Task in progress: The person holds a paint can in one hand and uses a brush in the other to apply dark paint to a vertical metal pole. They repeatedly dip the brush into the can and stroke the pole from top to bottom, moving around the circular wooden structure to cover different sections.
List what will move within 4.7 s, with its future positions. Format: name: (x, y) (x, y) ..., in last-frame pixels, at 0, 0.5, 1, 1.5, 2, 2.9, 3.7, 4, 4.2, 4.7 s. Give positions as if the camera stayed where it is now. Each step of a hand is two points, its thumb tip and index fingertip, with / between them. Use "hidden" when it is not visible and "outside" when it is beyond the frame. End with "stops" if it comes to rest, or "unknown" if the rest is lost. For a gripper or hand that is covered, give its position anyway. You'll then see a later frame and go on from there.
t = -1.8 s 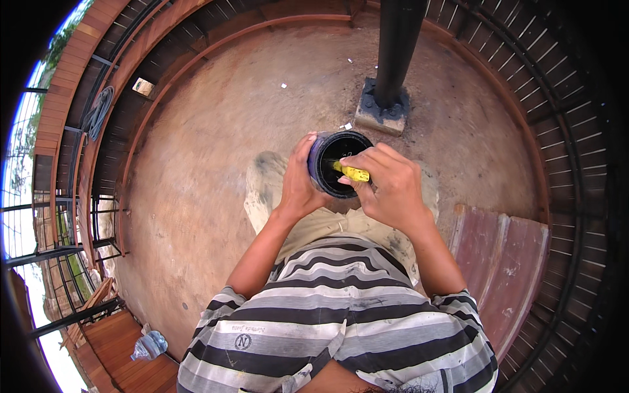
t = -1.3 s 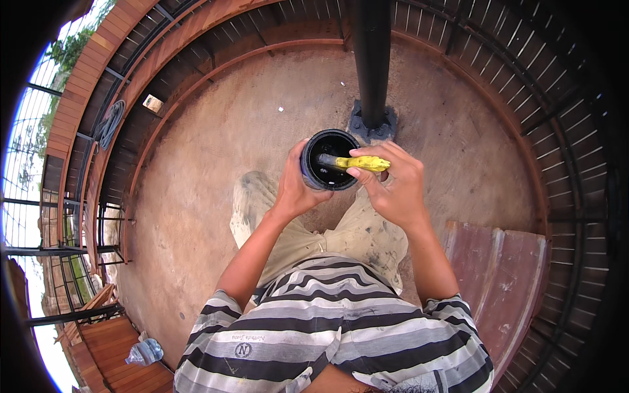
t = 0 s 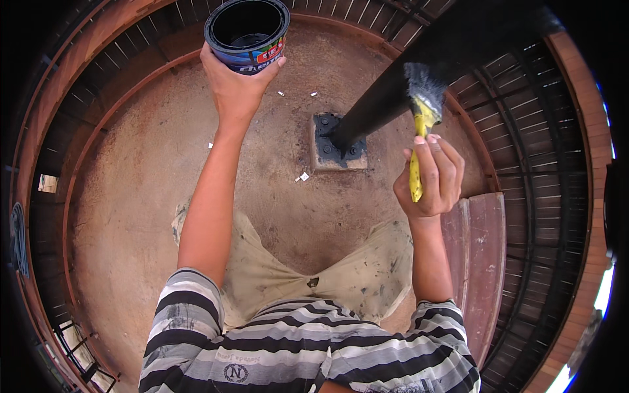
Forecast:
open paint can with colorful label: (247, 35) (276, 66) (277, 68) (266, 65) (261, 66) (263, 65) (283, 71) (305, 95) (322, 119) (332, 159)
yellow-handled paintbrush: (422, 126) (493, 35) (351, 95) (418, 22) hidden hidden (555, 115) (373, 123) (377, 133) (337, 162)
left hand: (285, 64)/(217, 37) (286, 88)/(254, 55) (285, 90)/(255, 59) (275, 85)/(245, 58) (271, 86)/(241, 60) (272, 84)/(241, 60) (291, 96)/(261, 60) (305, 123)/(289, 73) (313, 145)/(310, 92) (315, 174)/(332, 128)
right hand: (410, 143)/(416, 135) (496, 44)/(499, 28) (349, 98)/(355, 90) (399, 31)/(400, 27) unknown

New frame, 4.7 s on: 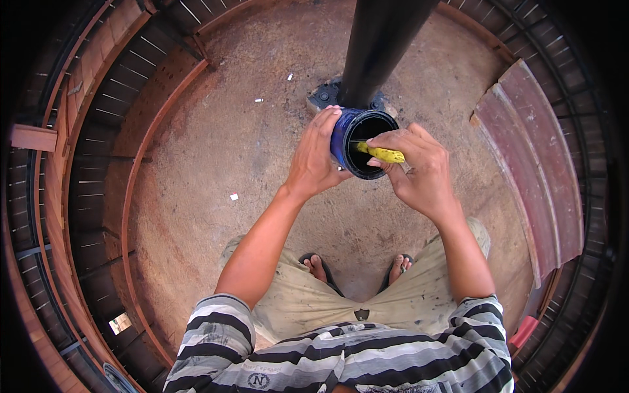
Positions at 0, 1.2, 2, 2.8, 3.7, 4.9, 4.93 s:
open paint can with colorful label: (364, 142) (272, 80) (257, 74) (254, 99) (216, 120) (231, 112) (233, 111)
yellow-handled paintbrush: (376, 151) (379, 122) (341, 117) (352, 120) (385, 124) (407, 95) (403, 106)
left hand: (355, 167)/(340, 110) (295, 103)/(236, 85) (290, 95)/(222, 83) (292, 122)/(220, 105) (254, 134)/(189, 121) (264, 128)/(201, 110) (267, 128)/(203, 108)
right hand: (383, 162)/(377, 144) (376, 130)/(379, 119) (340, 115)/(337, 106) (359, 136)/(346, 126) (391, 126)/(389, 119) (430, 94)/(424, 96) (422, 105)/(418, 108)

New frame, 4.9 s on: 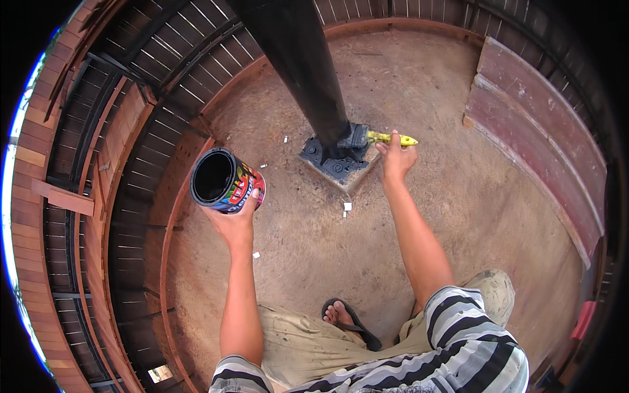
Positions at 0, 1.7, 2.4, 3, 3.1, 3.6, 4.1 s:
open paint can with colorful label: (227, 182) (229, 159) (231, 196) (404, 205) (418, 189) (422, 135) (414, 157)
yellow-handled paintbrush: (377, 138) hidden outside (354, 50) (376, 18) (518, 90) (451, 134)
left hand: (256, 190)/(205, 183) (259, 160)/(214, 165) (268, 174)/(210, 215) (449, 180)/(373, 242) (454, 180)/(392, 222) (444, 152)/(384, 141) (436, 171)/(376, 147)

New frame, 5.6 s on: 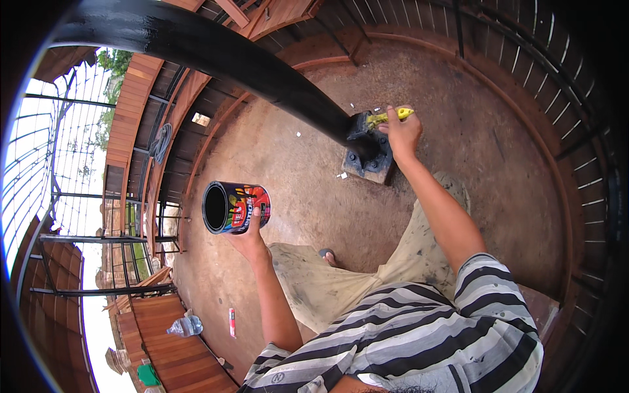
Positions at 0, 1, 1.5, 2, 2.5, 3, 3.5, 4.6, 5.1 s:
open paint can with colorful label: (236, 207) (232, 157) (236, 151) (236, 151) (234, 160) (238, 154) (234, 160) stops
yellow-handled paintbrush: (378, 119) (281, 12) (323, 51) (177, 13) (385, 136) (368, 106) (368, 102) (395, 131) (360, 95)
left hand: (257, 206)/(224, 204) (246, 154)/(222, 158) (255, 151)/(224, 153) (251, 152)/(227, 151) (246, 157)/(225, 153) (248, 155)/(227, 149) (243, 159)/(226, 155) stops
right hand: (384, 101)/(387, 106) outside (343, 29)/(346, 36) outside (396, 126)/(394, 132) (379, 93)/(380, 100) (374, 91)/(378, 96) (389, 128)/(396, 128) (359, 80)/(367, 83)

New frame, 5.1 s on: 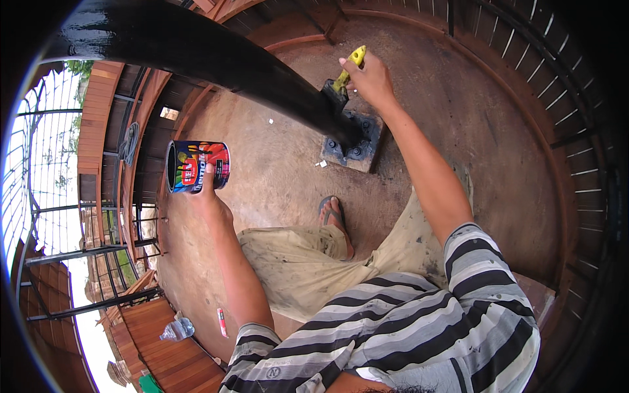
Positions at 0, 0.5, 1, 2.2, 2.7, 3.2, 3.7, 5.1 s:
open paint can with colorful label: (199, 166) (211, 137) (210, 140) (99, 272) (89, 195) (58, 213) hidden hidden
yellow-handled paintbrush: (343, 77) (304, 24) outside hidden (124, 3) hidden hidden hidden
left hand: (209, 162)/(187, 160) (228, 136)/(203, 139) (230, 140)/(198, 149) (106, 286)/(97, 265) (95, 214)/(88, 192) (93, 297)/(49, 167) unknown

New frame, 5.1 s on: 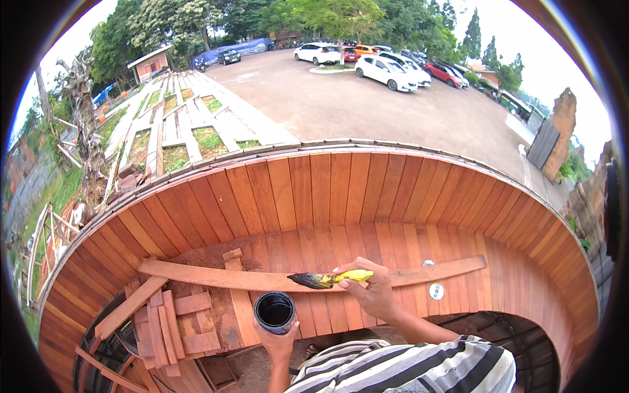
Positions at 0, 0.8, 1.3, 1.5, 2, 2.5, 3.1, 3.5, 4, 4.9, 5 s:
open paint can with colorful label: (275, 312) (283, 310) (291, 308) (293, 306) (293, 308) (286, 315) (280, 356) outside outside outside outside
yellow-handled paintbrush: (331, 279) (284, 309) (296, 306) (299, 305) (298, 312) (292, 322) (279, 358) outside outside outside outside
left hand: (297, 324)/(259, 310) (307, 323)/(266, 306) (313, 321)/(275, 302) (313, 321)/(278, 299) (312, 320)/(273, 300) (305, 323)/(259, 312) (301, 357)/(254, 368) outside outside outside outside
right hand: (336, 283)/(337, 272) (287, 316)/(283, 306) (301, 313)/(298, 304) (302, 310)/(300, 302) (306, 317)/(298, 309) (302, 324)/(290, 318) (284, 356)/(274, 356) outside outside outside outside

